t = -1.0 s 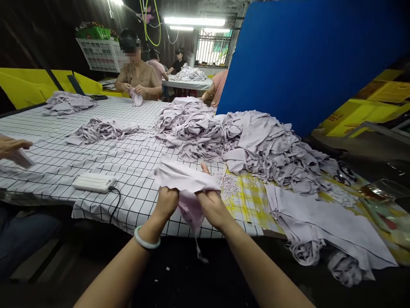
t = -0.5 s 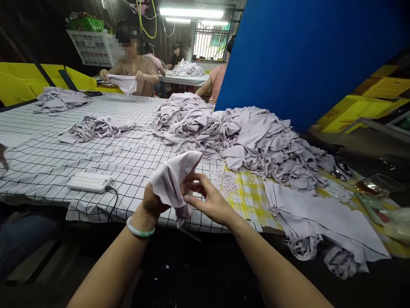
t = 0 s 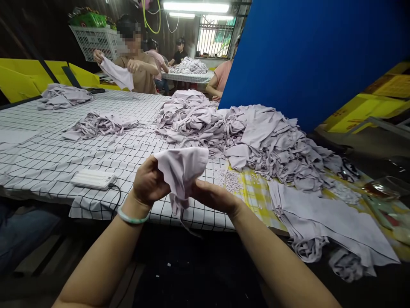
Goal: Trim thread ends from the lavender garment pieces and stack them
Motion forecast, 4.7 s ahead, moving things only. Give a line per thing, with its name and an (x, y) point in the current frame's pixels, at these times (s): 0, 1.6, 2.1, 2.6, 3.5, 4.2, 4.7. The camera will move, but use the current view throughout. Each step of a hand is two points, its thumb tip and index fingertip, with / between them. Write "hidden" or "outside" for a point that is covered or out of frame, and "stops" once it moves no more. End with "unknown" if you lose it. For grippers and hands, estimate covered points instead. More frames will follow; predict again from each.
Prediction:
lavender garment piece: (181, 174) (187, 172) (179, 180) (184, 171) (179, 195) (188, 190) (179, 188)
right hand: (191, 187)/(180, 192) (175, 187)/(172, 183) (216, 185)/(212, 181) unknown

